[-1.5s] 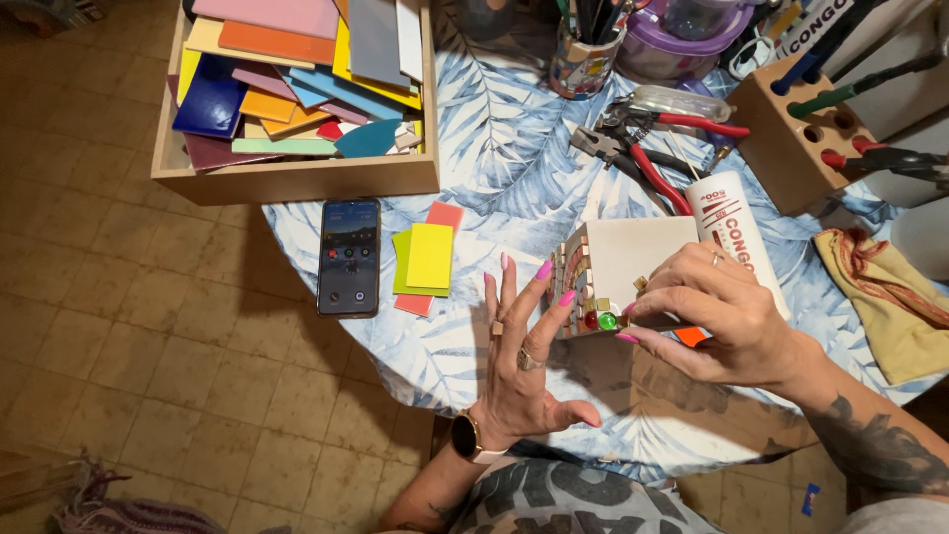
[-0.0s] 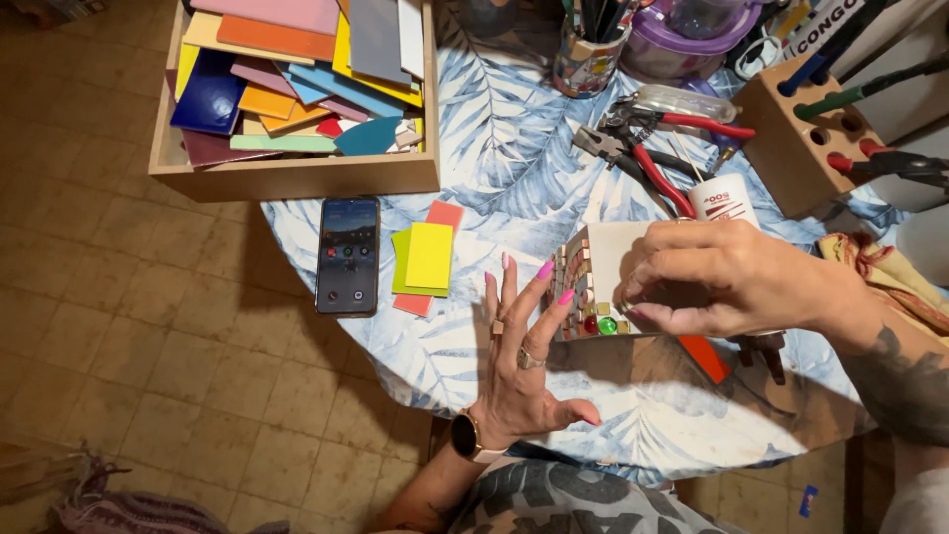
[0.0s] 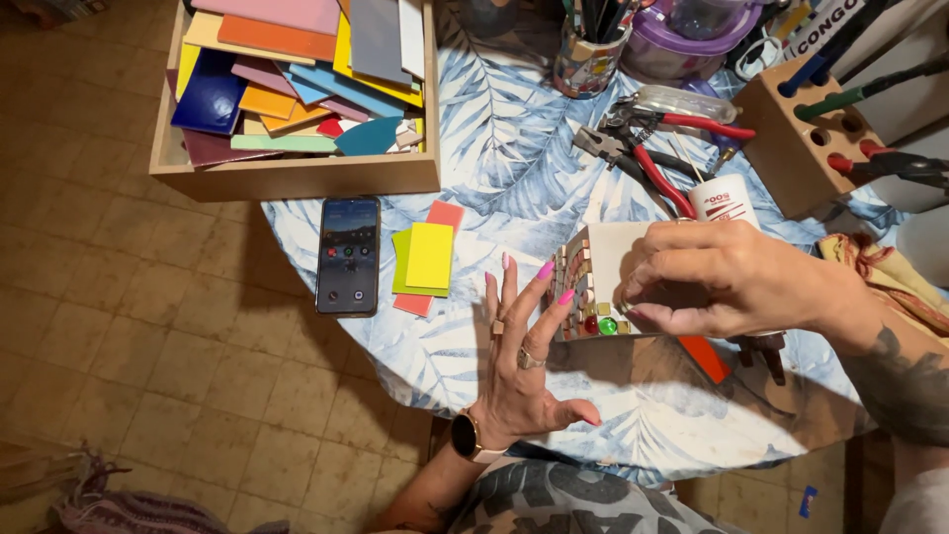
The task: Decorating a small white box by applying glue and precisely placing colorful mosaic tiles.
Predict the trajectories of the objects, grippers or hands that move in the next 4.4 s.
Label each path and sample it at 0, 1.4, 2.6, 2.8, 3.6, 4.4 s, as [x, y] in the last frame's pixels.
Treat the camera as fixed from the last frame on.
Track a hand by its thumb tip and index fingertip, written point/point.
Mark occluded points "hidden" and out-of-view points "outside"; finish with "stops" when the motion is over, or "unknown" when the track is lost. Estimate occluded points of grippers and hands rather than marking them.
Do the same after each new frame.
long wooden skewer: hidden hidden outside [939, 337] [802, 275] [795, 293]
left hand: [596, 426]/[569, 298] [625, 402]/[579, 297] [635, 378]/[571, 264] [637, 394]/[590, 299] [620, 396]/[593, 298] [617, 395]/[583, 295]
right hand: [642, 323]/[628, 300] [832, 251]/[833, 249] [917, 356]/[903, 346] [819, 316]/[826, 303] [701, 285]/[671, 290] [679, 295]/[659, 309]

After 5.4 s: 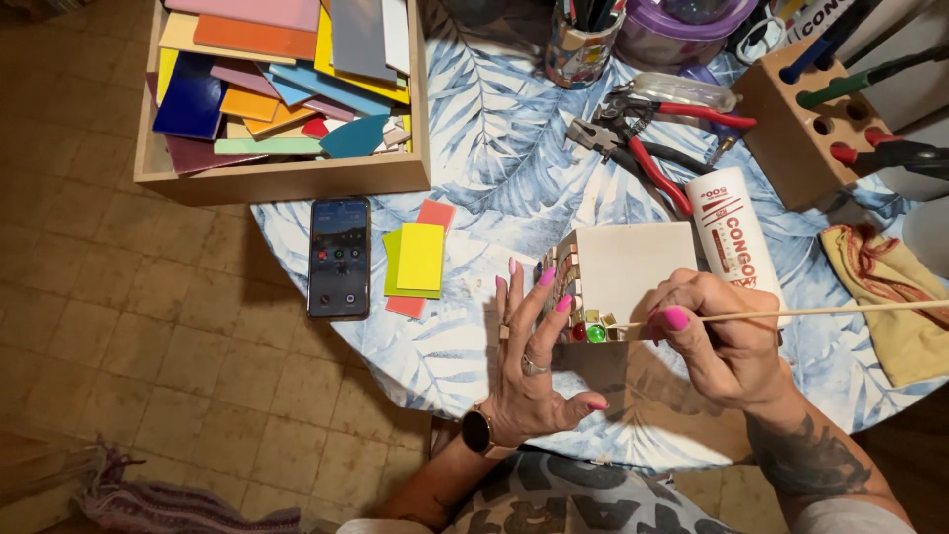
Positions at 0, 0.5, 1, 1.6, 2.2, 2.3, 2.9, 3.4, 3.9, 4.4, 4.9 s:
right hand: [673, 310]/[658, 325] [676, 304]/[659, 320] [666, 306]/[647, 321] [675, 311]/[659, 327] [675, 306]/[658, 324] [680, 306]/[668, 323] [658, 304]/[645, 314] [655, 303]/[640, 313] [670, 308]/[648, 320] [666, 307]/[645, 319] [673, 307]/[655, 321]

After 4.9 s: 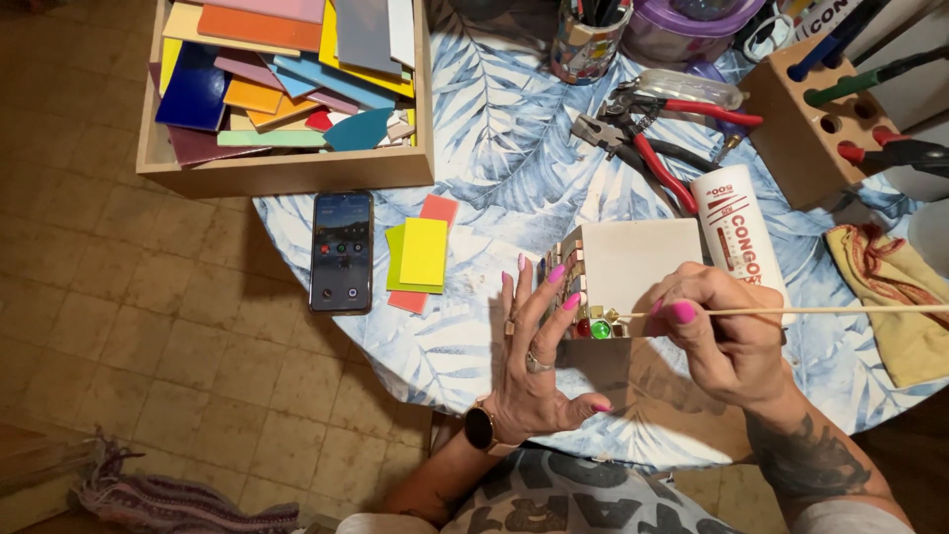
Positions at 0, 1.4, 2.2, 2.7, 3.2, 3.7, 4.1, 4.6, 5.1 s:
left hand: [604, 409]/[575, 302] [608, 409]/[577, 301] [606, 408]/[577, 300] [606, 409]/[574, 300] [605, 408]/[575, 301] [605, 408]/[574, 300] [614, 405]/[570, 298] [643, 358]/[545, 244] [636, 351]/[542, 244]
right hand: [679, 303]/[659, 317] [686, 318]/[671, 332] [688, 317]/[670, 327] [681, 315]/[664, 328] [679, 316]/[662, 328] stops

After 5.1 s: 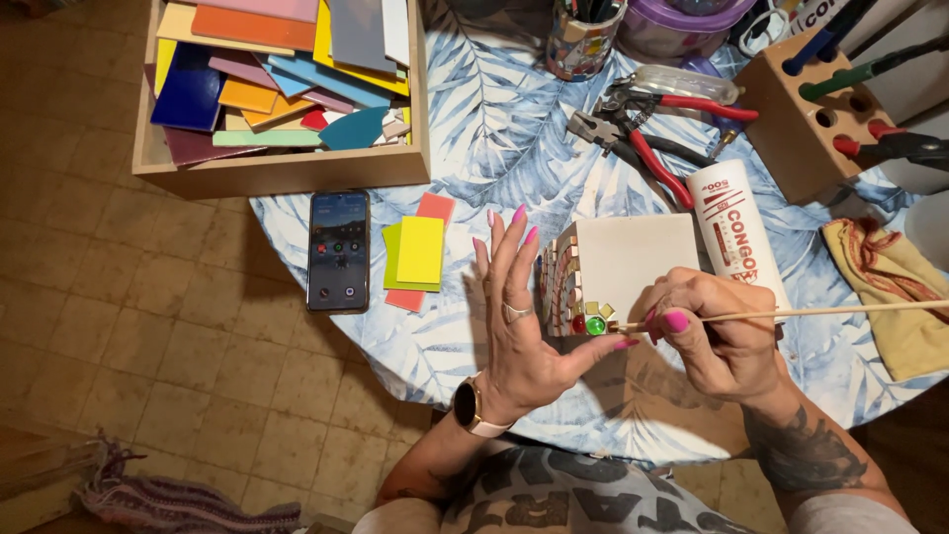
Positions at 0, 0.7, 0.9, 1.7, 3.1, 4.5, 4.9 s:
small white mosaic box: [624, 273] [624, 273] [624, 273] [624, 273] [624, 273] [634, 318] [633, 323]
long wooden skewer: [789, 313] [788, 314] [789, 313] [789, 313] [779, 318] [821, 364] [799, 388]
small gold mosaic tile: [612, 326] [612, 326] [613, 326] [613, 326] [614, 358] stops
small gold mosaic tile: [607, 310] [607, 310] [607, 310] [607, 310] [606, 309] [609, 360] [609, 360]
left hand: [629, 343]/[534, 237] [626, 341]/[535, 235] [628, 342]/[536, 234] [627, 342]/[539, 234] [623, 341]/[536, 232] [622, 384]/[554, 260] [617, 388]/[554, 259]
right hand: [670, 313]/[656, 323] [672, 313]/[657, 327] [675, 313]/[661, 324] [679, 309]/[662, 322] [664, 308]/[646, 314] [726, 355]/[699, 358] [692, 369]/[674, 371]

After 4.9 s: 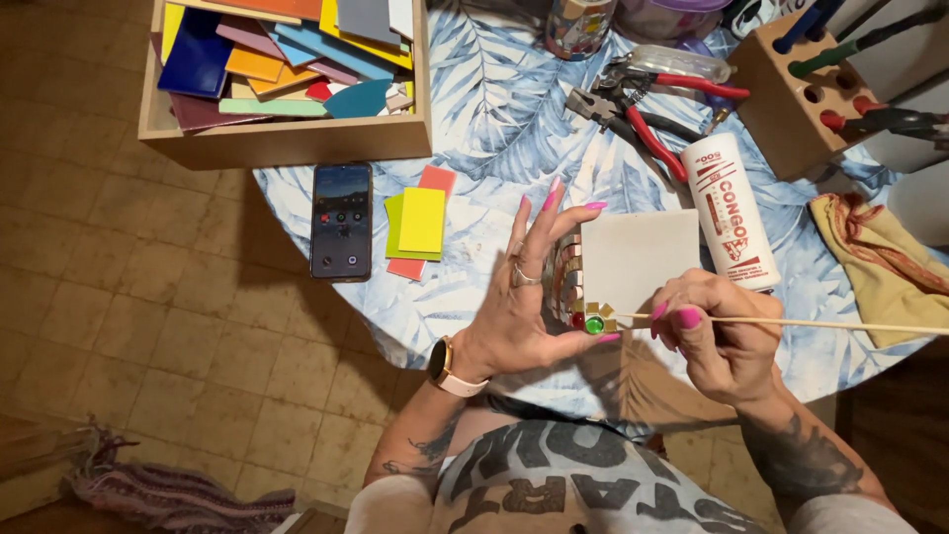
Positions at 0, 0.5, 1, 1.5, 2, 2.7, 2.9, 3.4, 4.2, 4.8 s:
long wooden skewer: [786, 322] [790, 323] [801, 338] [795, 344] [805, 330] [863, 154] [808, 192] hidden hidden hidden
left hand: [614, 335]/[557, 204] [624, 349]/[559, 212] [631, 346]/[573, 215] [630, 343]/[572, 214] [631, 344]/[569, 214] [623, 337]/[571, 213] [624, 336]/[572, 211] [622, 341]/[571, 216] [621, 337]/[573, 216] [621, 344]/[573, 224]
right hand: [686, 308]/[669, 316] [690, 313]/[671, 320] [679, 317]/[658, 321] [667, 319]/[652, 328] [694, 313]/[668, 318] [811, 269]/[824, 322] [806, 276]/[827, 312] [653, 341]/[680, 188] [840, 220]/[846, 202] [795, 317]/[803, 337]

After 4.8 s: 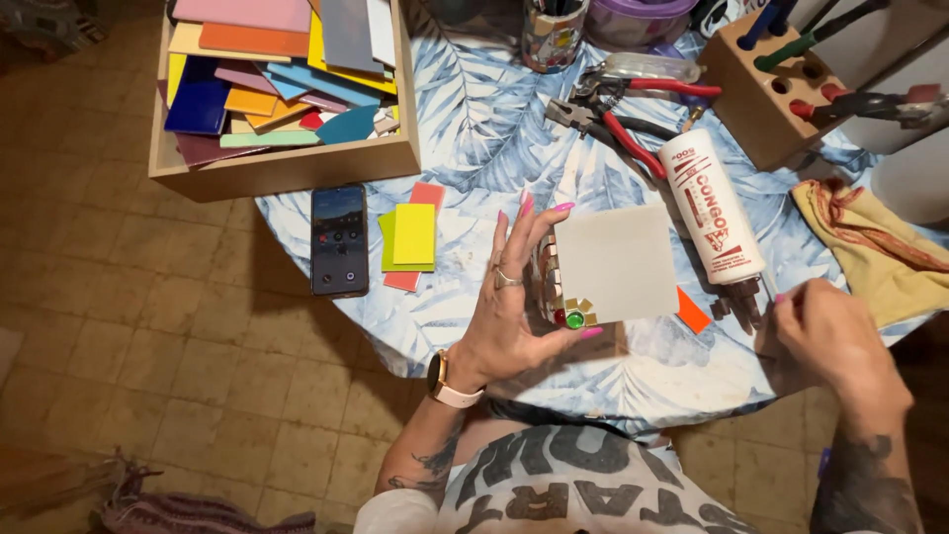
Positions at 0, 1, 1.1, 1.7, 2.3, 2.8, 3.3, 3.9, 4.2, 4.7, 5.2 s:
small white mosaic box: [608, 266] [609, 268] [608, 267] [607, 268] [608, 268] [607, 269] [605, 264] [600, 258] [602, 252] [602, 253] [576, 192]
long wooden skewer: hidden [786, 315] [786, 315] [777, 313] [776, 311] hidden hidden [828, 128] [790, 190] [759, 338] hidden
left hand: [596, 329]/[536, 217] [598, 335]/[535, 208] [597, 334]/[535, 208] [595, 336]/[535, 211] [594, 335]/[537, 212] [595, 331]/[534, 220] [592, 328]/[532, 211] [590, 317]/[528, 199] [592, 316]/[530, 198] [594, 316]/[528, 195] [568, 260]/[478, 110]
right hand: [783, 298]/[794, 318] [662, 300]/[650, 311] [658, 300]/[647, 312] [652, 301]/[643, 311] [653, 301]/[644, 311] [837, 230]/[820, 269] [809, 257]/[815, 287] [799, 257]/[819, 290] [789, 277]/[807, 300] [631, 314]/[618, 176] [630, 246]/[596, 125]

